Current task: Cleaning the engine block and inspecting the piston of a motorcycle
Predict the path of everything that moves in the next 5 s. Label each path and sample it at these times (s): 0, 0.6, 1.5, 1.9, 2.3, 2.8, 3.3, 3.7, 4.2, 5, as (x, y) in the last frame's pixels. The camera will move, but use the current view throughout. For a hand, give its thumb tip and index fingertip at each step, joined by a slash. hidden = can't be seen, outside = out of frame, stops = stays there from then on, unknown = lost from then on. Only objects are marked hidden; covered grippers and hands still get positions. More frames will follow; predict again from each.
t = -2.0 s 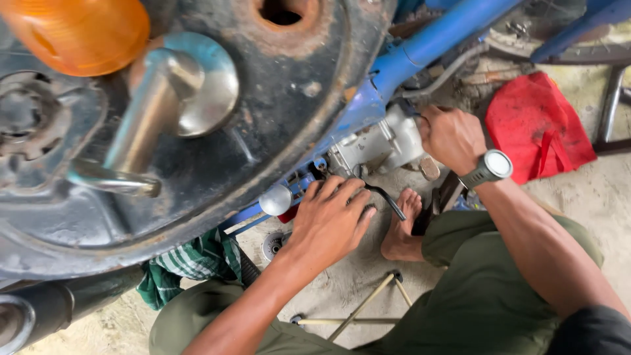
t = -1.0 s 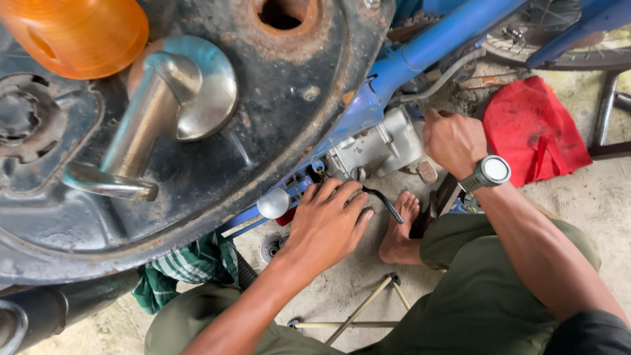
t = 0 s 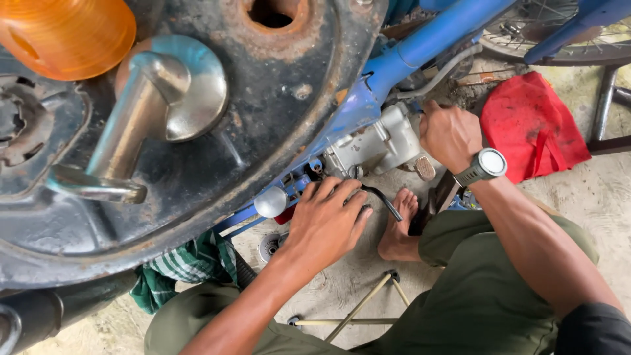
blue-handled cleaning brush: (418, 107) (419, 109) (418, 130) (425, 129) (427, 130) (439, 121) (424, 126) (427, 122) (417, 133) (400, 122)
right hand: (425, 119)/(431, 116) (425, 120)/(430, 117) (424, 140)/(431, 139) (433, 135)/(432, 132) (437, 135)/(438, 137) (450, 144)/(455, 136) (437, 142)/(429, 132) (436, 133)/(442, 136) (416, 136)/(417, 127) (403, 128)/(407, 129)

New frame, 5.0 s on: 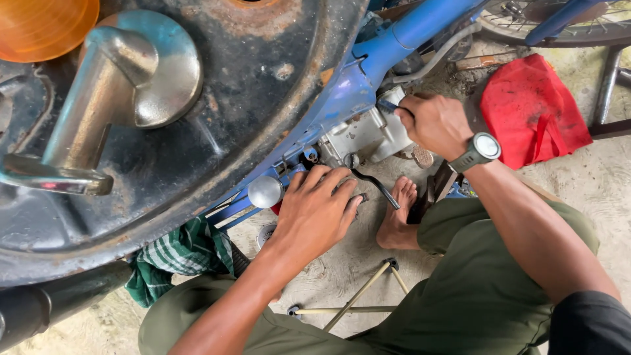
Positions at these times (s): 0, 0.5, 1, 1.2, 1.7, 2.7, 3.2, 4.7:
blue-handled cleaning brush: (396, 108) (397, 122) (415, 132) (404, 130) (416, 123) (421, 120) (410, 123) (409, 132)
left hand: (357, 197)/(353, 185) (355, 195)/(351, 184) (352, 194)/(348, 183) (354, 195)/(350, 182) (352, 196)/(349, 185) (350, 194)/(347, 183) (351, 194)/(346, 182) (338, 189)/(332, 177)
right hand: (400, 114)/(404, 116) (407, 131)/(411, 137) (424, 134)/(424, 135) (411, 133)/(409, 140) (420, 130)/(416, 137) (416, 131)/(411, 132) (398, 134)/(397, 144) (389, 140)/(400, 145)

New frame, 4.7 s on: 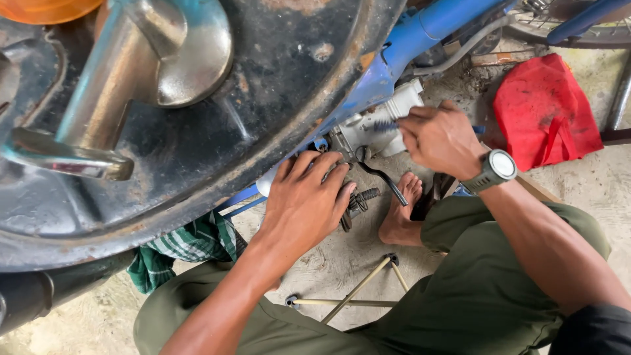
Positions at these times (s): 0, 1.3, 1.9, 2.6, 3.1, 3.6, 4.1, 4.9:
blue-handled cleaning brush: (424, 127) (422, 128) (430, 128) (408, 136) (425, 121) (417, 132) (431, 121) (443, 112)
left hand: (351, 183)/(345, 170) (343, 175)/(339, 164) (345, 178)/(341, 167) (344, 177)/(341, 164) (342, 171)/(337, 159) (341, 173)/(336, 161) (341, 177)/(337, 163) (343, 178)/(339, 166)
right hand: (403, 134)/(413, 140) (403, 144)/(401, 143) (412, 150)/(415, 148) (385, 155)/(394, 157) (399, 140)/(410, 140) (392, 155)/(403, 156) (408, 141)/(414, 143) (414, 128)/(429, 130)

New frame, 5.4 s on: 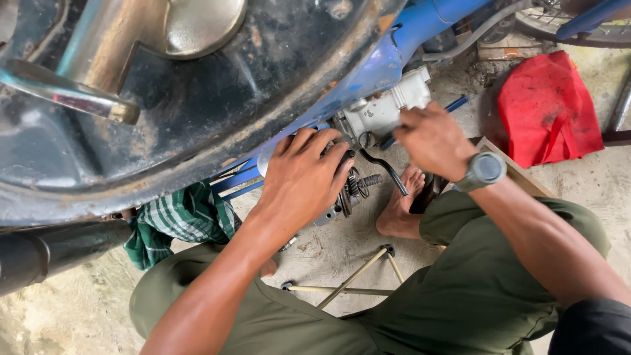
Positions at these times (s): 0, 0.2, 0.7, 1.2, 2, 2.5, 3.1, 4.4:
blue-handled cleaning brush: (424, 122) (440, 111) (424, 117) (416, 120) (436, 104) (412, 107) (392, 111) (403, 103)
left hand: (349, 161)/(345, 148) (350, 160)/(347, 150) (338, 152)/(340, 146) (339, 157)/(341, 148) (337, 153)/(338, 146) (336, 151)/(337, 141) (324, 159)/(326, 149) (319, 161)/(320, 152)
right hand: (403, 144)/(408, 146) (413, 132)/(422, 134) (404, 140)/(408, 141) (399, 143)/(401, 141) (406, 122)/(418, 123) (387, 122)/(393, 122) (366, 127)/(369, 124) (376, 113)/(386, 107)

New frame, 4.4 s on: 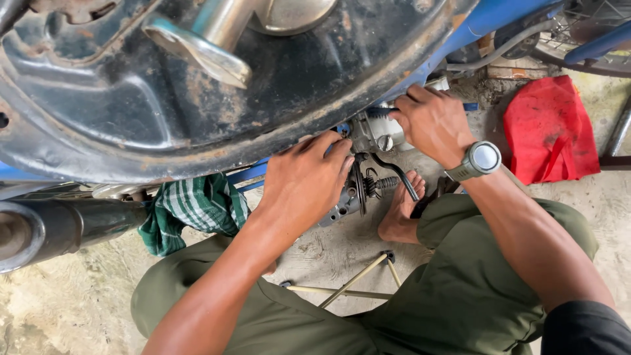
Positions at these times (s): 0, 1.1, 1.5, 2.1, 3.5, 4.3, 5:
blue-handled cleaning brush: (422, 109) (418, 105) (418, 110) (416, 107) (406, 101) (420, 96) (425, 99)
right hand: (395, 117)/(405, 112) (410, 110)/(421, 103) (424, 116)/(426, 109) (428, 109)/(436, 98) (414, 104)/(414, 98) (431, 94)/(443, 69) (435, 96)/(448, 81)

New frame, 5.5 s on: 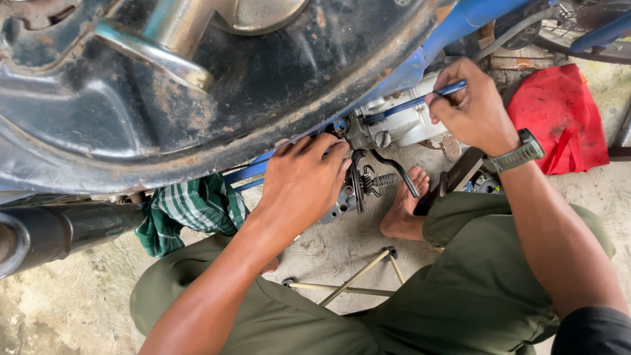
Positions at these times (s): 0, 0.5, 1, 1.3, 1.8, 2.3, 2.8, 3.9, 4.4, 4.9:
blue-handled cleaning brush: (416, 102) (425, 97) (439, 103) (429, 108) (456, 106) (453, 111) (470, 104) (443, 118) (436, 104) (440, 96)
right hand: (433, 98)/(440, 90) (451, 98)/(447, 89) (456, 99)/(463, 95) (437, 100)/(455, 96) (466, 96)/(477, 103) (468, 98)/(469, 108) (486, 86)/(491, 98) (433, 123)/(444, 114) (437, 98)/(444, 104) (439, 87)/(452, 96)

